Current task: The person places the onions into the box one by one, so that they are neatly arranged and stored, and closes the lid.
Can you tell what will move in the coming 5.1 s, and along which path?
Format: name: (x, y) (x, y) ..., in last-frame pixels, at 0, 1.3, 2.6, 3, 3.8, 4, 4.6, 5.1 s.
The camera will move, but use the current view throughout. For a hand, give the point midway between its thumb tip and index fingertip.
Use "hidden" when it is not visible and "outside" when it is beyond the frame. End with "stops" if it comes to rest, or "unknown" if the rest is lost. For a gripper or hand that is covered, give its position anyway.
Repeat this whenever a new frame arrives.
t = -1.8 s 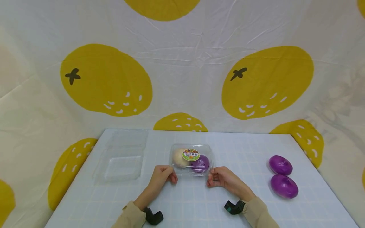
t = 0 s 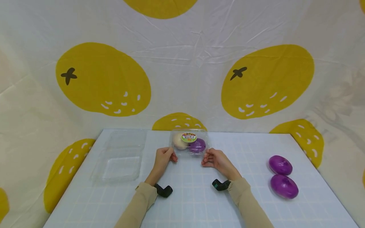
left hand: (173, 154) (171, 148) (174, 146) (174, 146) (174, 146) (174, 146) (171, 148) (166, 148)
right hand: (206, 155) (206, 150) (207, 148) (208, 148) (208, 148) (208, 148) (211, 146) (227, 139)

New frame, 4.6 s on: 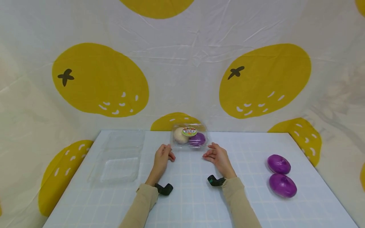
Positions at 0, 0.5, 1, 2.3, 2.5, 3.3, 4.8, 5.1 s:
open clear plastic clamshell box: (120, 157) (120, 157) (120, 157) (120, 157) (120, 157) (121, 158) (128, 167) (132, 171)
left hand: (170, 148) (165, 148) (163, 144) (81, 169) (82, 170) (92, 171) (97, 187) (99, 194)
right hand: (210, 146) (226, 138) (227, 132) (153, 174) (146, 178) (136, 184) (147, 191) unknown

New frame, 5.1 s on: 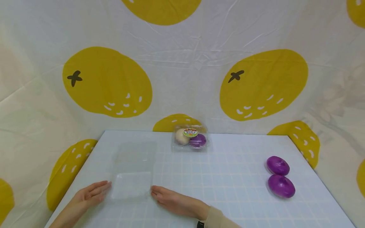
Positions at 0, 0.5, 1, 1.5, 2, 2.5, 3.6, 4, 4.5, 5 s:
open clear plastic clamshell box: (134, 170) (141, 178) (149, 186) (160, 190) (172, 189) (180, 188) (191, 185) stops
left hand: (103, 190) (109, 203) (118, 214) (130, 217) (145, 216) (154, 214) (168, 210) (168, 208) (169, 206) (167, 204)

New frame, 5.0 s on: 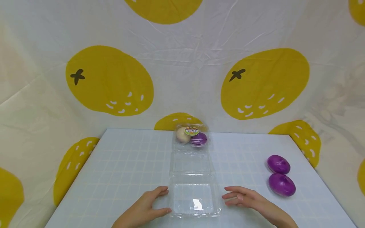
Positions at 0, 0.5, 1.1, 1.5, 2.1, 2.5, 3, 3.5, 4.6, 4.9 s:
purple onion: (282, 184) (282, 184) (282, 184) (282, 184) (283, 185) (282, 186) (281, 187) (281, 188) (265, 181) (261, 178)
left hand: (168, 201) (171, 195) (176, 196) stops
right hand: (232, 195) (260, 169) (292, 168) (291, 175) (286, 179) (280, 183) (279, 187) (278, 187) (261, 182) (258, 178)

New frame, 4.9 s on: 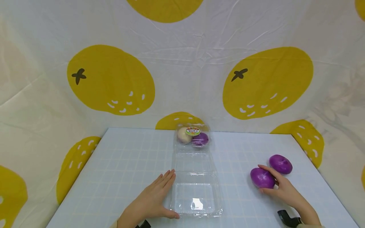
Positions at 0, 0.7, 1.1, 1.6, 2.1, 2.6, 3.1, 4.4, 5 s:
purple onion: (263, 179) (254, 169) (247, 166) (237, 164) (225, 164) (211, 168) (197, 181) (186, 194) (185, 193)
right hand: (260, 178) (251, 170) (244, 167) (236, 164) (223, 164) (208, 169) (193, 182) (183, 197) (187, 196)

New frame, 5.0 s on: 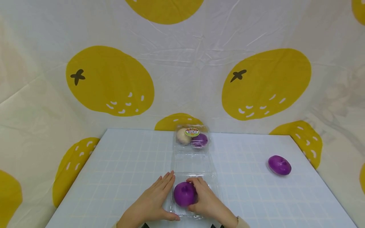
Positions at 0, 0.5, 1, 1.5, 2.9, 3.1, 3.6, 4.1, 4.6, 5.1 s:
right hand: (186, 198) (185, 196) (186, 196) (193, 186) (260, 145) (268, 144) (283, 147) (289, 154) (282, 162) (282, 161)

